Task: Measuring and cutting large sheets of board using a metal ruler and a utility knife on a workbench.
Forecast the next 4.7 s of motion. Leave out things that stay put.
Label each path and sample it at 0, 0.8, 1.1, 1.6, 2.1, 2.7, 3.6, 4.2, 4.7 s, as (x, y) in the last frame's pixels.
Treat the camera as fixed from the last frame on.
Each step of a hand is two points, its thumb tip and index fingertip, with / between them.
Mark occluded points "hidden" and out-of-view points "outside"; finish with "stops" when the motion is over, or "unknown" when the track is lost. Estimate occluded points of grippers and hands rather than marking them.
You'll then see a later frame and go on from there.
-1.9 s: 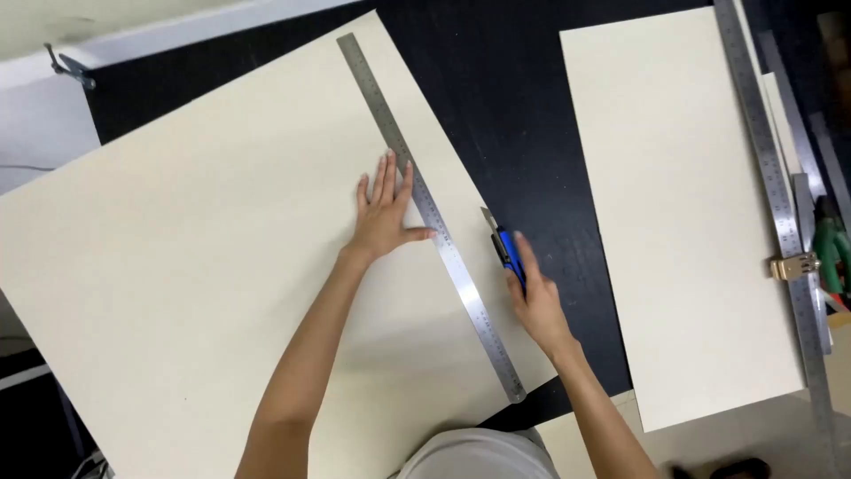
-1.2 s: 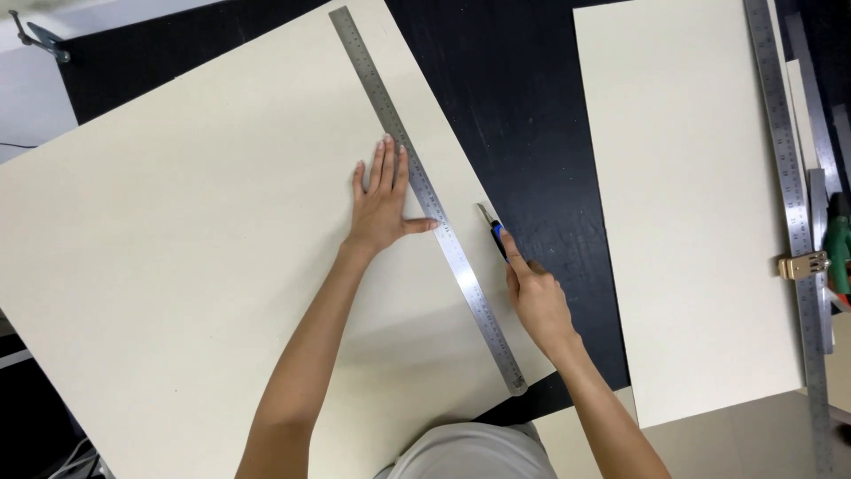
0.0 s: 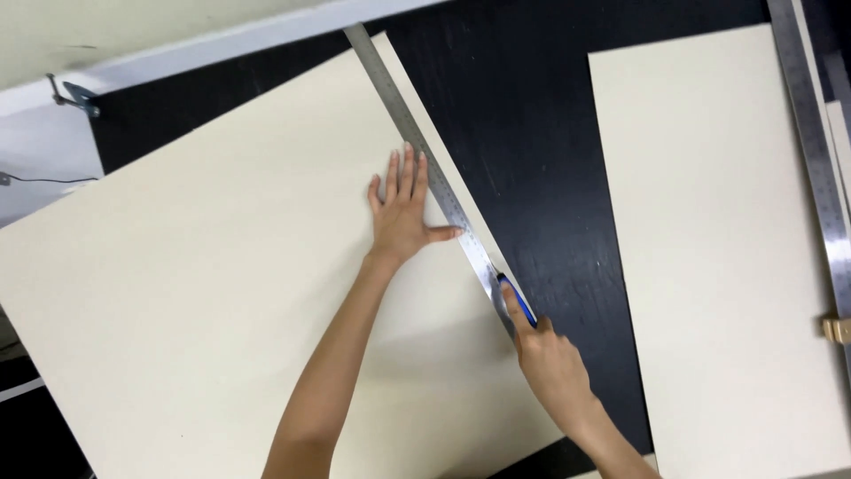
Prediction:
steel ruler: (453, 213) (455, 215) (456, 216) (457, 216) (459, 221) (473, 235) (471, 221) (467, 215) (454, 214)
bright blue utility knife: (516, 298) (515, 297) (517, 298) (515, 296) (519, 289) (400, 67) (474, 149) (475, 115) (520, 298)
right hand: (527, 334)/(508, 289) (527, 335)/(507, 291) (523, 335)/(506, 291) (528, 334)/(506, 289) (542, 325)/(508, 279) (415, 91)/(399, 53) (484, 173)/(467, 140) (472, 143)/(489, 106) (535, 330)/(521, 293)

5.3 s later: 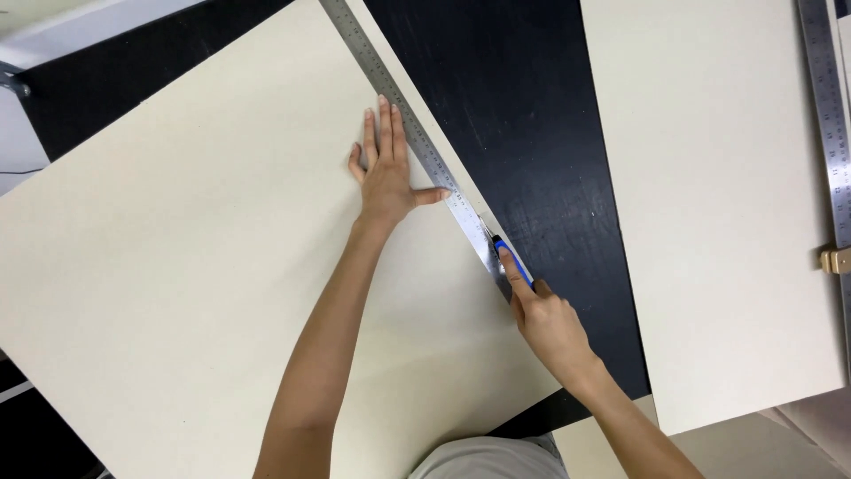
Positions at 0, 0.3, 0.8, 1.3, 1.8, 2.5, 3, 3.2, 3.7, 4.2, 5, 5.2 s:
steel ruler: (439, 174) (439, 173) (439, 177) (438, 179) (431, 173) (435, 175) (446, 185) stops
left hand: (449, 200)/(398, 110) (449, 201)/(396, 109) (449, 199)/(393, 110) (446, 207)/(392, 117) (449, 206)/(390, 117) (452, 202)/(390, 117) (436, 183)/(400, 122) (438, 187)/(406, 100) (439, 185)/(410, 98) (440, 182)/(411, 99) (440, 182)/(411, 100) (441, 182)/(387, 91)
right hand: (518, 299)/(500, 255) (522, 296)/(505, 252) (522, 299)/(500, 257) (515, 304)/(503, 257) (526, 297)/(501, 250) (534, 281)/(503, 237) (536, 288)/(510, 241) stops

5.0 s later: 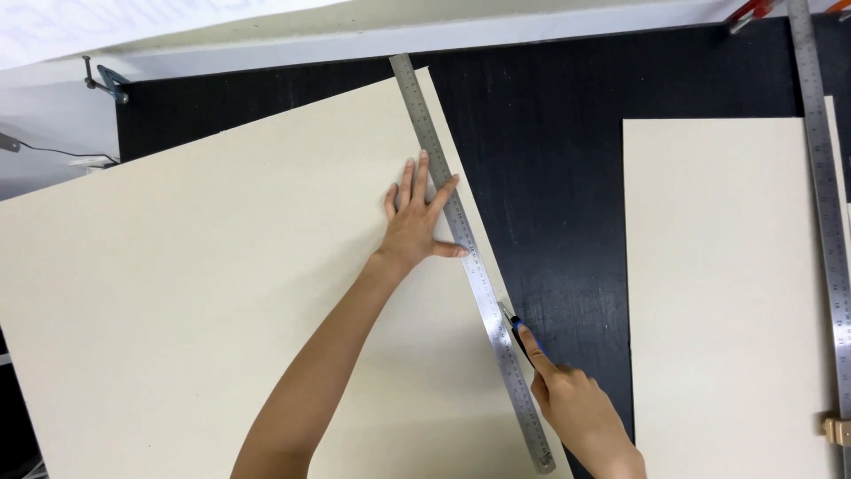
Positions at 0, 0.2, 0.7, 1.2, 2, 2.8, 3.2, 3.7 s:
bright blue utility knife: (527, 339) (527, 339) (533, 326) (441, 106) (535, 349) (455, 137) (510, 217) (467, 124)
left hand: (465, 255)/(457, 178) (466, 256)/(438, 165) (465, 256)/(441, 166) stops
right hand: (541, 383)/(524, 329) (541, 381)/(525, 328) (550, 345)/(527, 311) (450, 135)/(441, 93) (553, 396)/(536, 343) (467, 157)/(451, 128) (517, 238)/(502, 204) (461, 116)/(460, 89)

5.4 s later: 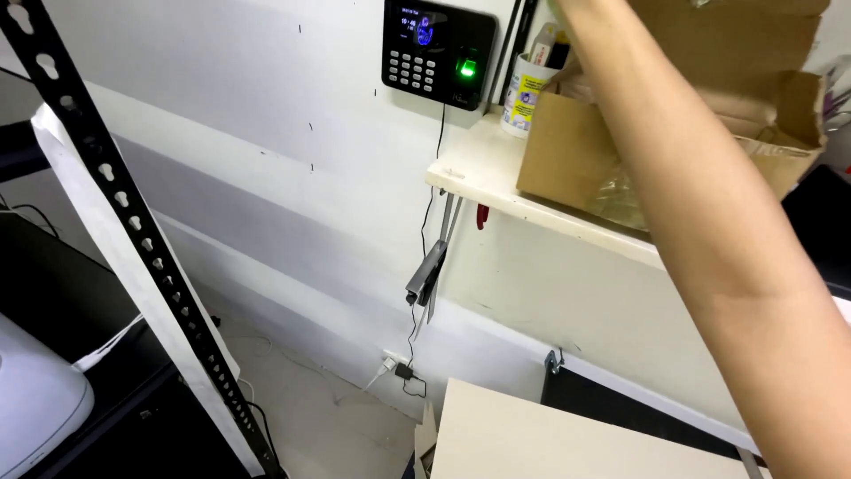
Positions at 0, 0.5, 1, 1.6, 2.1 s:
black and blue utility knife: hidden (563, 16) outside outside outside

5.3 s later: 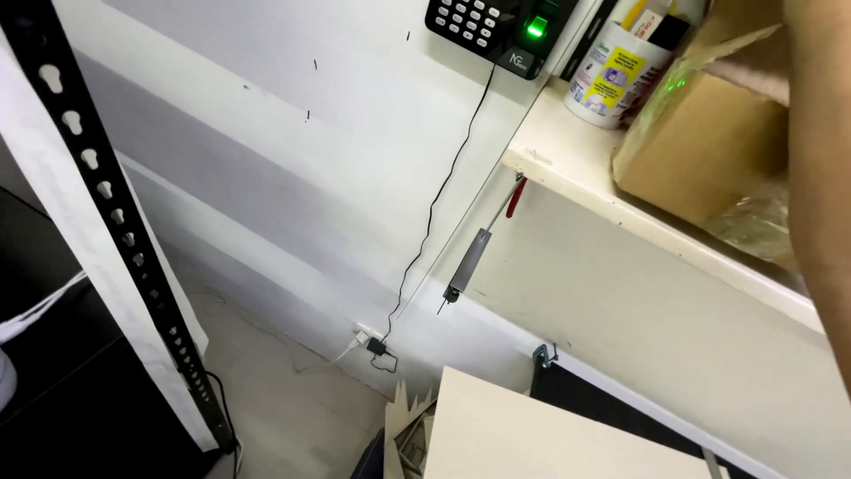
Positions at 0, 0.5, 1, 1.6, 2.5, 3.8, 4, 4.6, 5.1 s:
steel ruler: (713, 463) (713, 463) (713, 463) (713, 463) outside outside outside outside outside

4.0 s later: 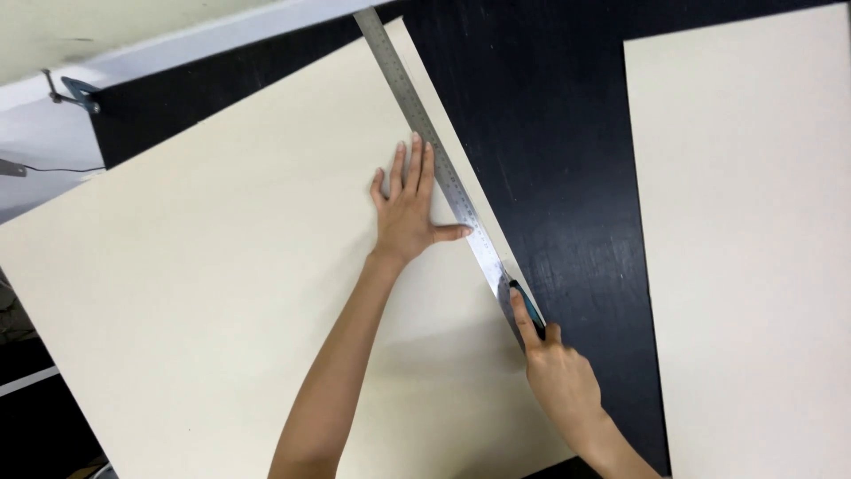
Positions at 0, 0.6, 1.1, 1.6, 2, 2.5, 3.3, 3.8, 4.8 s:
steel ruler: (463, 210) (469, 218) (474, 238) (468, 253) (464, 247) (469, 255) (464, 261) (465, 252) (459, 217)
black and teal utility knife with blue slider: (529, 307) (528, 307) (449, 64) (465, 131) (478, 182) (422, 60) (447, 104) (465, 135) (513, 134)
left hand: (473, 235)/(428, 148) (473, 237)/(430, 147) (477, 238)/(442, 151) (475, 233)/(440, 147) (476, 232)/(441, 145) (481, 236)/(446, 145) (484, 234)/(449, 145) (486, 232)/(451, 144) (473, 236)/(432, 145)
right hand: (553, 350)/(517, 298) (552, 350)/(518, 297) (461, 96)/(453, 45) (426, 71)/(413, 46) (495, 190)/(478, 167) (428, 65)/(426, 59) (432, 52)/(435, 58) (451, 141)/(438, 119) (509, 145)/(513, 88)

